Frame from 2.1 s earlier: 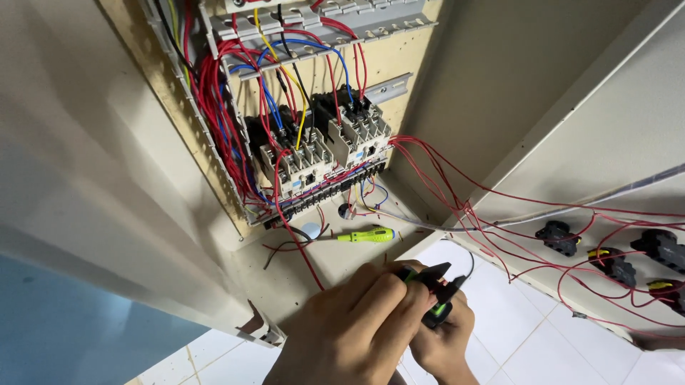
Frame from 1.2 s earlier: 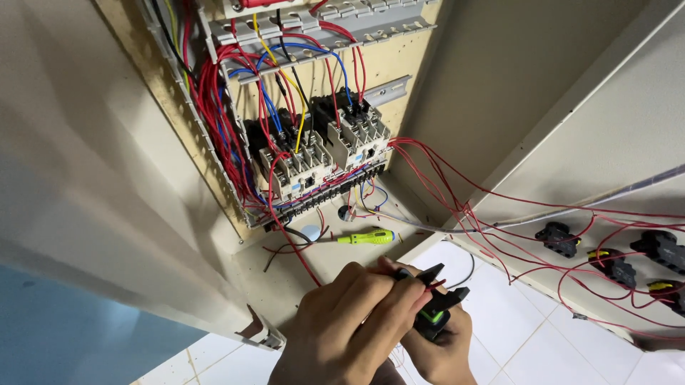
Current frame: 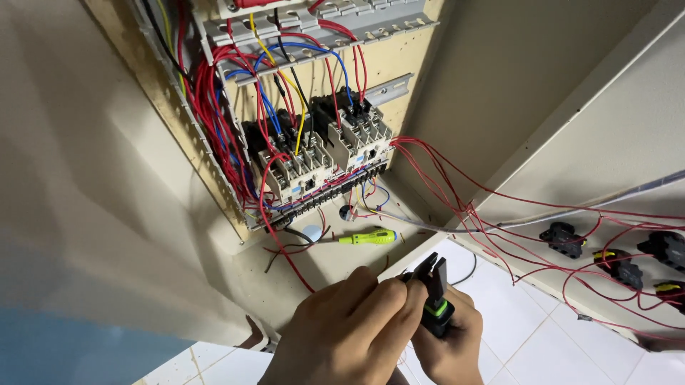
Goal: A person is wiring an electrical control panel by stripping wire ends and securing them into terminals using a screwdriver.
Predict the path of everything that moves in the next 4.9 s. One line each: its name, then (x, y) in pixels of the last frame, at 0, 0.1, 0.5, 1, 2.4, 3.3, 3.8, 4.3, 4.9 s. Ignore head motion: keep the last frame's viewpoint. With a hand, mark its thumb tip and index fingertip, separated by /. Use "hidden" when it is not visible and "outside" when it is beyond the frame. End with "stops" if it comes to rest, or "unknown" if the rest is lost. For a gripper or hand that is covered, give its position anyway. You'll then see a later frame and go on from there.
black and green pliers: (436, 305) (435, 304) (429, 317) (424, 321) (426, 311) (431, 311) (445, 328) (449, 320) (453, 310)
red wire: (295, 267) (295, 266) (290, 265) (286, 266) (298, 260) (300, 263) (325, 229) (338, 219) (309, 256)
left hand: (386, 309)/(418, 285) (387, 307)/(418, 283) (418, 293)/(405, 280) (399, 295)/(398, 275) (399, 285)/(408, 260) (404, 286)/(412, 260) (416, 239)/(395, 285) (413, 222)/(417, 240) (406, 257)/(404, 246)
right hand: (409, 312)/(434, 330) (406, 309)/(432, 329) (392, 312)/(397, 299) (397, 324)/(404, 345) (405, 320)/(412, 337) (405, 328)/(419, 343) (421, 330)/(430, 349) unknown

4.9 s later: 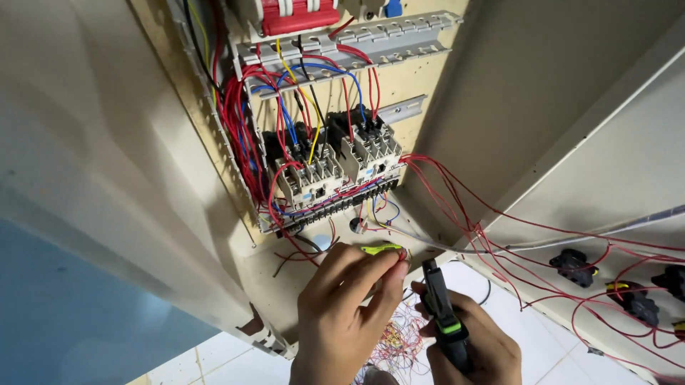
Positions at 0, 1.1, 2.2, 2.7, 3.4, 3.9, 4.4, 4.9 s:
black and green pliers: (447, 324) (421, 298) (444, 332) (451, 333) (444, 336) (435, 319) (431, 311) (428, 312)
red wire: (308, 256) (299, 261) (325, 238) (337, 234) (322, 257) (314, 259) (312, 258) (307, 257)
left hand: (399, 264)/(397, 253) (391, 255)/(389, 266) (391, 247)/(384, 299) (407, 244)/(390, 292) (401, 286)/(399, 289) (404, 281)/(403, 268) (402, 274)/(403, 259) (396, 277)/(390, 280)
right hand: (440, 349)/(421, 337) (421, 317)/(410, 321) (436, 337)/(431, 345) (451, 350)/(442, 353) (422, 347)/(424, 366) (437, 324)/(420, 327) (423, 304)/(422, 311) (431, 316)/(424, 328)

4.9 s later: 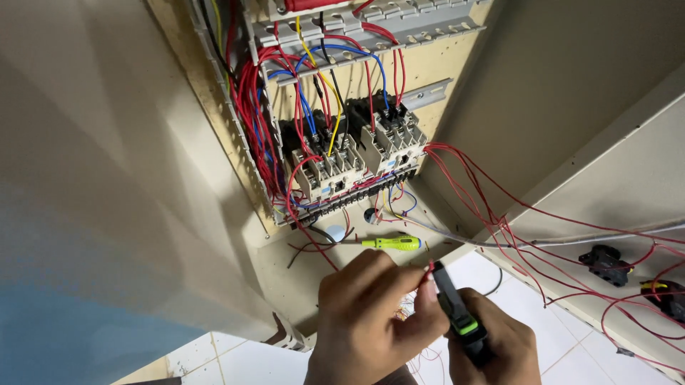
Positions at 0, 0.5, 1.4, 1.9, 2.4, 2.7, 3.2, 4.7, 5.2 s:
black and green pliers: (464, 324) (499, 351) (479, 302) (404, 297) (324, 291) stops
red wire: (325, 255) (362, 232) (356, 213) (319, 228) (315, 234) (336, 243) (332, 251) (343, 251) (351, 255)
left hand: (424, 281)/(418, 283) (470, 259)/(440, 305) (449, 236)/(424, 270) (432, 243)/(437, 225) (415, 259)/(422, 257) (440, 284)/(446, 283) (435, 296)/(428, 308) (421, 319)/(420, 338) (421, 325)/(406, 360)
right hand: (455, 317)/(448, 330) (469, 352)/(458, 365) (447, 324)/(462, 339) unknown

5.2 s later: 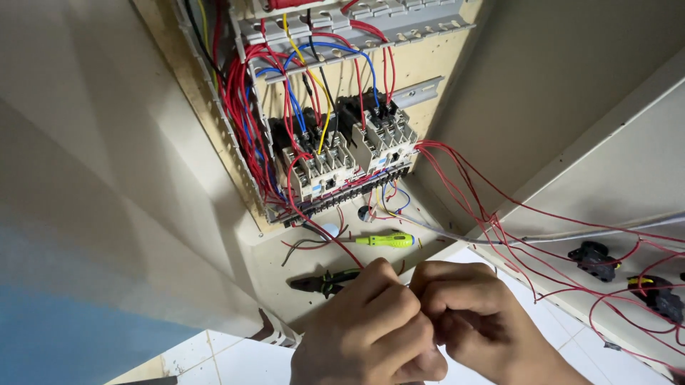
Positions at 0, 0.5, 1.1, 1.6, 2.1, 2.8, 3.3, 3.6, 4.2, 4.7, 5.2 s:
red wire: (345, 248) (343, 250) (332, 253) (327, 246) (321, 254) (327, 251) (331, 247) (337, 237) (335, 243) (464, 199) hidden
left hand: (413, 316)/(398, 349) (432, 324)/(420, 336) (416, 308)/(408, 328) (404, 303)/(391, 320) (424, 304)/(393, 316) (424, 298)/(398, 309) (419, 290)/(403, 305) (463, 261)/(443, 274) (450, 238)/(443, 262) (467, 233)/(456, 223) (469, 156)/(466, 171)
right hand: (436, 317)/(442, 332) (445, 331)/(439, 310) (440, 319)/(433, 296) (430, 303)/(423, 285) (425, 285)/(440, 304) (428, 287)/(438, 305) (444, 282)/(440, 268) (465, 262)/(460, 266) (454, 250)/(450, 242) (492, 195)/(499, 214) (469, 179)/(470, 197)

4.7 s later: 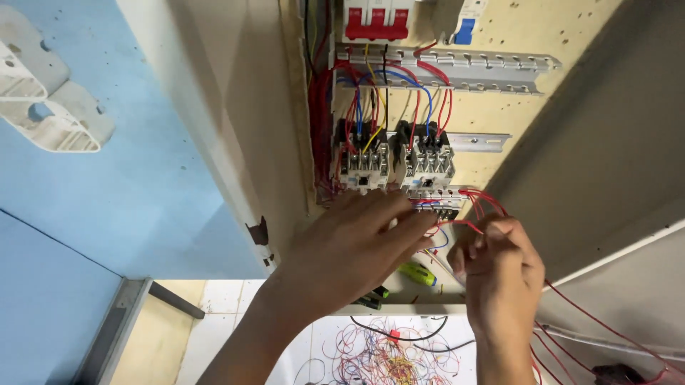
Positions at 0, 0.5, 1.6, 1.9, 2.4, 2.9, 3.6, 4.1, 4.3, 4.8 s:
red wire: (449, 222) hidden (341, 140) (342, 141) (340, 139) (341, 139) (340, 138) (343, 137) (340, 139) (345, 142)
lime green screwdriver: (414, 272) (414, 272) (397, 267) (400, 268) (403, 269) (404, 269) (414, 268) (435, 290) (466, 278) (455, 240)
left hand: (428, 238)/(420, 225) (464, 186)/(452, 195) (437, 138)/(437, 140) (440, 142)/(438, 143) (434, 143)/(434, 148) (414, 144)/(421, 154) (410, 147)/(416, 157) (414, 144)/(422, 160) (418, 145)/(427, 154) (428, 144)/(429, 151)
right hand: (488, 239)/(487, 256) (473, 217)/(465, 231) (407, 281)/(412, 266) (406, 282)/(413, 270) (408, 282)/(417, 272) (408, 282)/(416, 271) (423, 278)/(420, 267) (435, 307)/(444, 286) (471, 301)/(476, 278) (458, 265)/(461, 238)

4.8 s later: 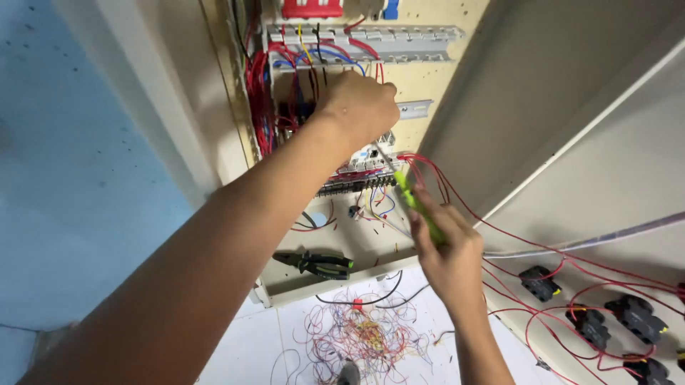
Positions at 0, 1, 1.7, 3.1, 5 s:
lime green screwdriver: (408, 192) (375, 168) (384, 173) (390, 190) (380, 175)
right hand: (413, 214)/(412, 190) (383, 197)/(377, 168) (396, 197)/(400, 173) (379, 214)/(398, 188) (389, 195)/(394, 188)

